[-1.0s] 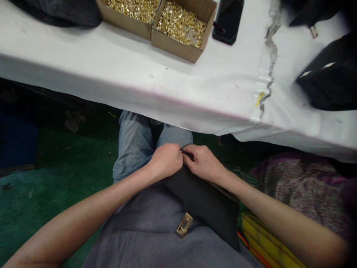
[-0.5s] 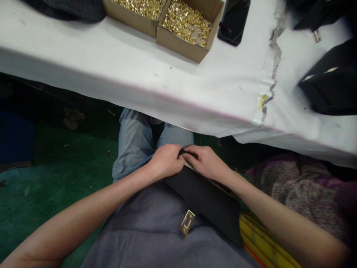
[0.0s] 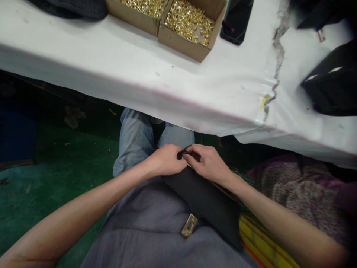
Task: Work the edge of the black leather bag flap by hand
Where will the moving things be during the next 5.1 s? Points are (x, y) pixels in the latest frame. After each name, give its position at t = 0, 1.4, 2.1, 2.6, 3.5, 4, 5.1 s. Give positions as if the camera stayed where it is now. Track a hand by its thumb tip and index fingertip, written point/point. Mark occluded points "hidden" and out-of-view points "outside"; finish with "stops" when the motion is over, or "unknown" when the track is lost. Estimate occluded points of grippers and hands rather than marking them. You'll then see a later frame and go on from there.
right hand: (185, 155)/(186, 157) (191, 157)/(187, 159) stops

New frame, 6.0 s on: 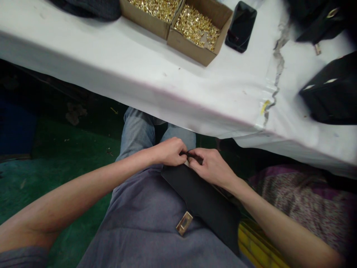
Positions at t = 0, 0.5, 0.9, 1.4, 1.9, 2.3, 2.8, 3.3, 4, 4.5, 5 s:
black leather bag with gold clasp: (204, 199) (203, 199) (203, 199) (203, 199) (203, 199) (203, 199) (203, 201) (202, 201) (204, 201) (209, 203) (211, 206)
right hand: (190, 159)/(190, 163) (190, 159)/(188, 162) (190, 159)/(188, 162) (190, 159)/(186, 161) (190, 159)/(187, 161) (190, 160)/(187, 162) (190, 161)/(187, 162) (190, 162)/(187, 162) (191, 160)/(188, 161) (194, 162)/(191, 164) (196, 165)/(193, 168)

